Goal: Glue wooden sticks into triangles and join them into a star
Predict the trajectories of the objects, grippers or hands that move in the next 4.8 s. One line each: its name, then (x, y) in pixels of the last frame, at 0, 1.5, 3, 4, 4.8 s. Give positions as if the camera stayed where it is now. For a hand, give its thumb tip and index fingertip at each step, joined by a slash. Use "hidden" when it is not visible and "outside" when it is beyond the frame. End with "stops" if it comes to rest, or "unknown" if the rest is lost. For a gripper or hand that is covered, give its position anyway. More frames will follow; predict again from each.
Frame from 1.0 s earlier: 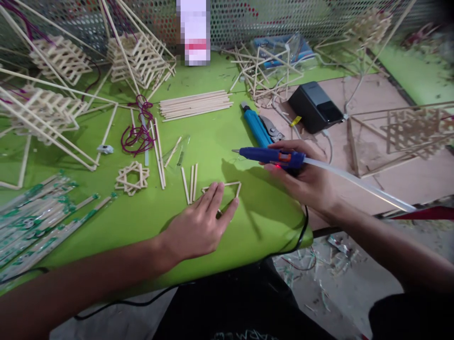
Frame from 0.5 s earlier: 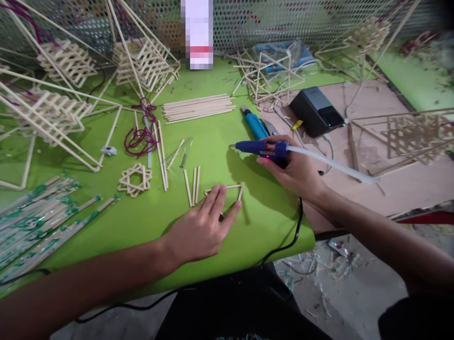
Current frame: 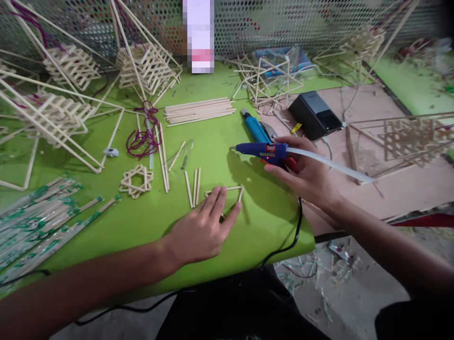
left hand: (222, 225)/(239, 204) (223, 224)/(237, 205) (231, 227)/(238, 203) (219, 226)/(222, 212) (219, 225)/(221, 210)
right hand: (267, 168)/(274, 144) (245, 200)/(236, 200) (242, 205)/(238, 202) (245, 202)/(235, 199) (245, 202)/(235, 199)

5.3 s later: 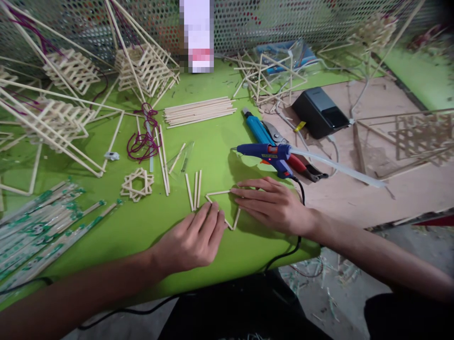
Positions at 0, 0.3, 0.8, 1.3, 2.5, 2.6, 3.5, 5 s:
wooden stick triangle: (227, 205) (227, 204) (228, 204) (228, 204) (227, 207) (227, 207) (226, 207) (238, 193)
left hand: (221, 229)/(223, 213) (222, 229)/(224, 213) (219, 230)/(222, 216) (209, 219)/(201, 218) (196, 208)/(198, 188) stops
right hand: (245, 205)/(236, 202) (244, 205)/(236, 202) (260, 190)/(252, 185) (251, 201)/(247, 199) (241, 200)/(235, 199) (236, 193)/(230, 192) (225, 200)/(221, 199) (232, 223)/(224, 198)

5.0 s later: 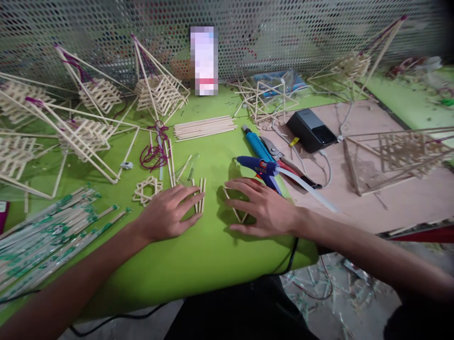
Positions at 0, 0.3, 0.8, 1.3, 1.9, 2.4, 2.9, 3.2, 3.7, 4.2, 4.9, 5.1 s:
blue hot glue gun: (260, 167) (260, 167) (260, 167) (260, 167) (256, 169) (261, 187) (204, 171) (188, 174) (192, 175) stops
wooden stick triangle: (239, 199) (238, 200) hidden hidden (242, 197) (242, 197) (242, 197) (242, 197) (242, 197) (242, 197) (254, 186) (257, 183)
short wooden stick: (194, 194) (195, 194) (199, 196) (200, 203) (202, 205) (201, 215) (201, 215) (201, 215) (201, 215) (201, 215) (215, 212) (223, 213)
short wooden stick: (200, 195) (202, 195) (208, 198) (209, 199) (209, 205) (209, 205) (209, 205) (209, 205) (209, 205) (209, 205) (216, 205) (223, 203)
short wooden stick: (204, 195) (205, 196) (211, 197) (212, 199) (212, 205) (212, 205) (212, 205) (212, 205) (212, 205) (212, 205) (218, 206) (227, 203)
left hand: (201, 212)/(202, 196) (201, 211)/(204, 200) (198, 211)/(204, 203) (206, 221)/(209, 214) (218, 234)/(220, 227) (235, 246)/(233, 207) (185, 198)/(181, 187) (177, 199)/(173, 190) (185, 203)/(177, 198) (178, 208)/(170, 201) (218, 231)/(220, 215) (225, 230)/(227, 213)
right hand: (234, 228)/(227, 204) (234, 219)/(230, 203) (213, 208)/(209, 205) (221, 206)/(218, 206) (256, 190)/(268, 187) (242, 212)/(250, 211) (185, 198)/(192, 190) (195, 230)/(188, 223) (218, 234)/(206, 226) (230, 230)/(223, 224) (246, 203)/(244, 202) (247, 201)/(244, 199)

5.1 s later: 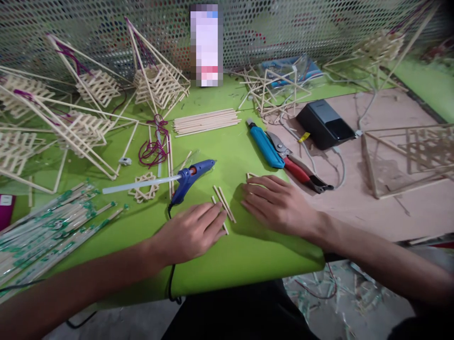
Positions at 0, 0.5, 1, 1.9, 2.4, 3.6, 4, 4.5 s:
short wooden stick: (222, 204) (224, 207) (226, 210) (228, 210) (228, 212) (227, 219) (229, 219) (230, 216)
short wooden stick: (226, 204) (227, 208) (230, 212) (234, 214) (239, 214) (221, 199) stops
right hand: (248, 202)/(245, 200) (236, 217)/(230, 213) (237, 227)/(232, 220) (240, 237)/(234, 228) (248, 247)/(239, 234) (228, 202)/(226, 201) stops

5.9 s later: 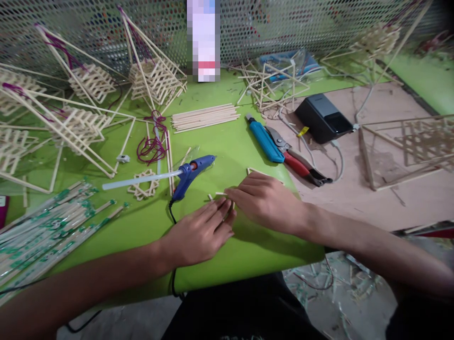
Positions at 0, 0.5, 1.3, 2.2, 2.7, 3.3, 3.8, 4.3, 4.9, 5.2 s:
short wooden stick: (226, 194) (226, 194) (226, 193) (213, 192) (217, 190) (220, 193) stops
right hand: (235, 197)/(231, 199) (234, 197)/(230, 198) (235, 196)/(234, 199) (233, 180)/(230, 183) (230, 191)/(226, 191) (234, 195)/(229, 196) (233, 195)/(229, 195) (232, 194)/(229, 195) (253, 158)/(246, 157) (250, 166)/(246, 165)

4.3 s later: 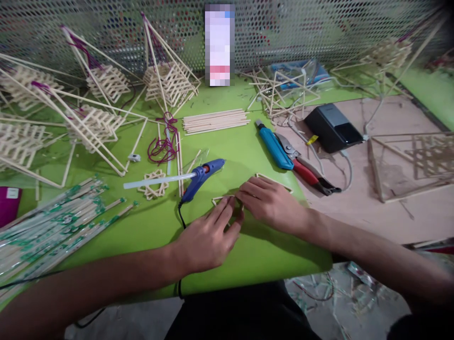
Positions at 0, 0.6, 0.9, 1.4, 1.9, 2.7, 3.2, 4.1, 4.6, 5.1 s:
short wooden stick: (229, 197) (231, 196) (231, 196) (231, 196) (231, 196) (228, 195) (228, 197) (228, 198) (228, 197) (237, 177)
right hand: (242, 199)/(238, 199) (266, 165)/(259, 163) (262, 172)/(257, 170) (279, 156)/(274, 157) (272, 163)/(267, 165) (244, 195)/(241, 197) (243, 196)/(240, 198) (244, 197)/(242, 200) (241, 197)/(241, 198) (253, 182)/(249, 180)

